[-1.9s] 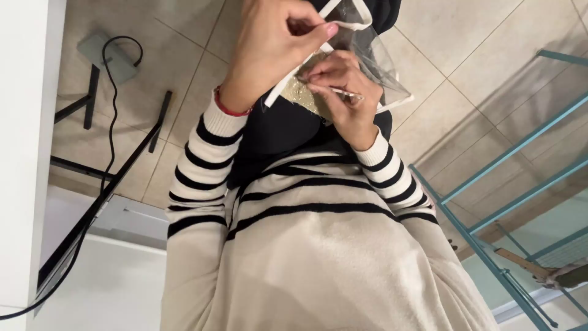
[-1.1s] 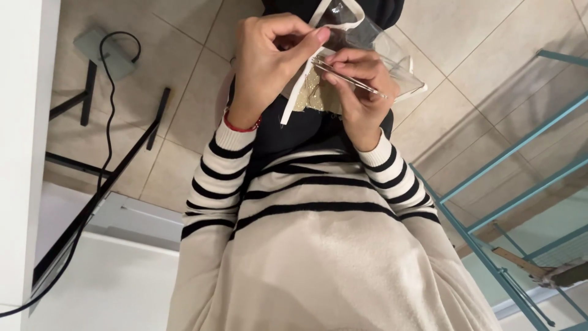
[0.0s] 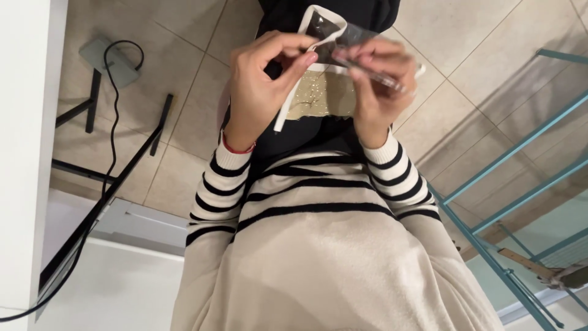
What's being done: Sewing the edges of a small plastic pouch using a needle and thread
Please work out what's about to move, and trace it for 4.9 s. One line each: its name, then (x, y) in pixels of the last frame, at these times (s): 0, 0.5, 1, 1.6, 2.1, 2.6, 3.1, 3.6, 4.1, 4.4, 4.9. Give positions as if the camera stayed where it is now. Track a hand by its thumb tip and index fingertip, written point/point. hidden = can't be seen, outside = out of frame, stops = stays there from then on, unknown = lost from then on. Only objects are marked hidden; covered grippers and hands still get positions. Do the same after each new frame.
clear pouch with gold glitter panel: (335, 72) (339, 75) (341, 71) (345, 67) (334, 71) (333, 70) (331, 76) (342, 70) (367, 149) (361, 193) (377, 188)
pink-handled metal tweezers: (372, 75) (372, 75) (378, 73) (362, 136) (365, 72) (359, 79) (365, 78) (380, 143) (422, 193) (409, 160) (462, 200)
left hand: (317, 54)/(316, 44) (324, 55)/(323, 52) (326, 69)/(327, 49) (302, 75)/(310, 49) (313, 50)/(318, 42) (314, 50)/(318, 45) (312, 54)/(315, 55) (288, 90)/(285, 83) (382, 155)/(375, 112) (366, 161)/(361, 154) (367, 136)/(361, 142)
right hand: (353, 63)/(370, 61) (352, 68)/(367, 65) (352, 59)/(365, 62) (342, 145)/(337, 144) (341, 67)/(355, 63) (335, 66)/(348, 65) (338, 57)/(352, 60) (366, 129)/(350, 142) (392, 171)/(391, 162) (366, 146)/(366, 145) (424, 181)/(439, 164)

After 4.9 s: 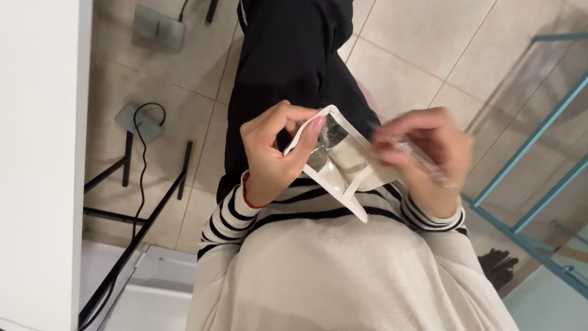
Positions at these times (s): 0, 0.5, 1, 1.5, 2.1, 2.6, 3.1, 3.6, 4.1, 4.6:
clear pouch with gold glitter panel: (340, 161) (335, 154) (332, 153) (327, 169) (323, 157) (348, 80) (341, 99) (333, 100) (329, 95) (281, 131)
pink-handled metal tweezers: (418, 158) (375, 139) (371, 144) (371, 67) (363, 117) (314, 164) (339, 143) (355, 138) (419, 86) (330, 64)
left hand: (318, 116)/(318, 124) (318, 116)/(319, 116) (317, 116)/(318, 110) (307, 121)/(306, 124) (305, 130)/(293, 119) (276, 97)/(260, 82) (290, 114)/(289, 135) (292, 114)/(292, 136) (271, 123)/(278, 129) (235, 98)/(239, 97)
right hand: (382, 149)/(391, 131) (350, 131)/(360, 118) (344, 128)/(331, 120) (349, 65)/(352, 64) (334, 110)/(340, 101) (313, 173)/(299, 151) (312, 141)/(321, 131) (324, 136)/(326, 143) (389, 90)/(388, 81) (295, 77)/(304, 71)

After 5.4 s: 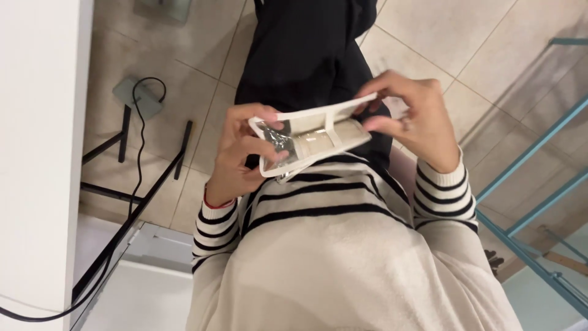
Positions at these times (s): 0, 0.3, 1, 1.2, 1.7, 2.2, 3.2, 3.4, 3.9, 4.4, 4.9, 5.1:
clear pouch with gold glitter panel: (314, 140) (302, 127) (281, 112) (278, 101) (273, 93) (298, 124) (307, 98) (309, 85) (312, 71) (305, 71) stops
pink-handled metal tweezers: (393, 97) (382, 96) (406, 30) (382, 40) (383, 76) (364, 93) (371, 55) (422, 77) (351, 61) (343, 65) stops
left hand: (287, 150)/(276, 160) (275, 134)/(250, 134) (261, 84)/(254, 87) (244, 82)/(243, 83) (225, 99)/(226, 95) (299, 133)/(272, 68) (278, 50)/(281, 61) (266, 47)/(269, 59) (267, 66)/(269, 76) (264, 70)/(267, 84) stops
right hand: (362, 130)/(357, 98) (343, 80)/(344, 89) outside/(381, 11) (354, 10)/(341, 10) (350, 66)/(357, 72) (327, 106)/(330, 96) (385, 80)/(365, 5) (420, 101)/(413, 53) (326, 55)/(340, 50) (318, 57)/(328, 54) (316, 61)/(329, 58) (319, 56)/(329, 54)

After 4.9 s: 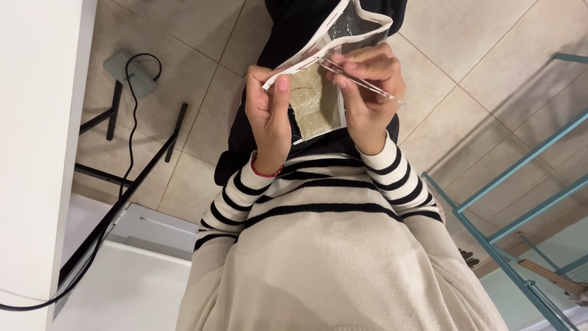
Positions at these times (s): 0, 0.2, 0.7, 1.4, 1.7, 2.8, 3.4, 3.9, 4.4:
clear pouch with gold glitter panel: (326, 81) (327, 82) (328, 82) (326, 76) (318, 94) (328, 88) (327, 80) (356, 65) hidden
pink-handled metal tweezers: (363, 83) (365, 80) (369, 74) (347, 105) (296, 92) (7, 19) stops
left hand: (281, 78)/(281, 86) (284, 79)/(283, 89) (285, 80)/(287, 88) (286, 78)/(286, 87) (277, 62)/(282, 63) (300, 65)/(297, 51) (293, 70)/(283, 35) (254, 74)/(262, 60) (250, 75)/(259, 62)
right hand: (338, 72)/(352, 70) (342, 68)/(353, 66) (347, 60)/(359, 64) (326, 78)/(335, 88) (295, 44)/(280, 47) unknown

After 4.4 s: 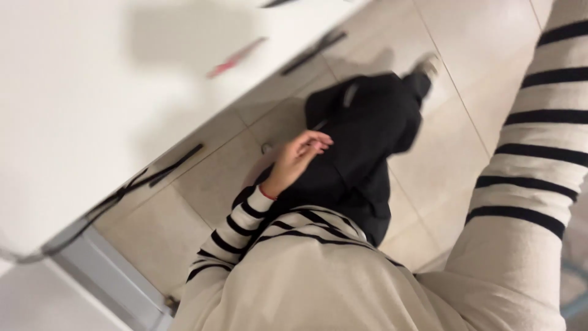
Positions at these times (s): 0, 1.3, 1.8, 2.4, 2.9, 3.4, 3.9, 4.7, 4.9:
clear pouch with silver glitter panel: hidden hidden hidden (187, 96) (375, 150) (378, 183) (383, 171) (389, 168) (388, 167)
black thread snips: (278, 4) (278, 4) (280, 4) (358, 53) (446, 159) (456, 165) (410, 159) (417, 154) (415, 153)
left hand: (319, 144)/(327, 139) (183, 108)/(140, 60) (25, 118)/(0, 83) (86, 103)/(4, 75) (335, 173)/(311, 137) (393, 157)/(390, 154) (398, 140)/(397, 143) (406, 139)/(403, 142) (404, 138)/(403, 140)
right hand: (528, 81)/(532, 61) (250, 51)/(233, 41) (307, 6)/outside (380, 33)/(365, 34) (400, 144)/(411, 150) (448, 166)/(440, 148) (395, 159)/(397, 166) (405, 153)/(404, 164) (402, 152)/(402, 168)

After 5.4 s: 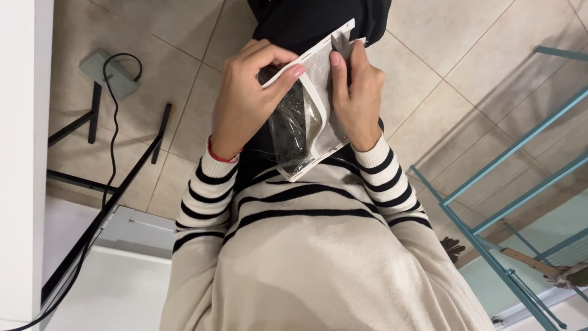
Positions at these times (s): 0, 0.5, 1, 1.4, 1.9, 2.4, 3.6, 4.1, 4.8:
clear pouch with silver glitter panel: (311, 106) (304, 109) (303, 113) (305, 113) (303, 115) (303, 117) (304, 121) (310, 152) (320, 177)
black thread snips: (344, 53) (325, 74) (326, 68) (343, 66) (320, 81) (321, 74) (321, 84) (346, 144) (343, 134)
left hand: (304, 65)/(298, 71) (292, 66)/(299, 60) (294, 72)/(301, 62) (280, 82)/(287, 71) (282, 79)/(295, 66) (280, 90)/(297, 72) (293, 96)/(299, 83) (312, 117)/(315, 114) (316, 133)/(321, 136)
right hand: (337, 56)/(344, 66) (318, 77)/(330, 85) (319, 72)/(328, 81) (336, 70)/(334, 80) (312, 85)/(326, 92) (315, 79)/(328, 87) (319, 91)/(331, 102) (327, 145)/(344, 147) (332, 137)/(353, 144)

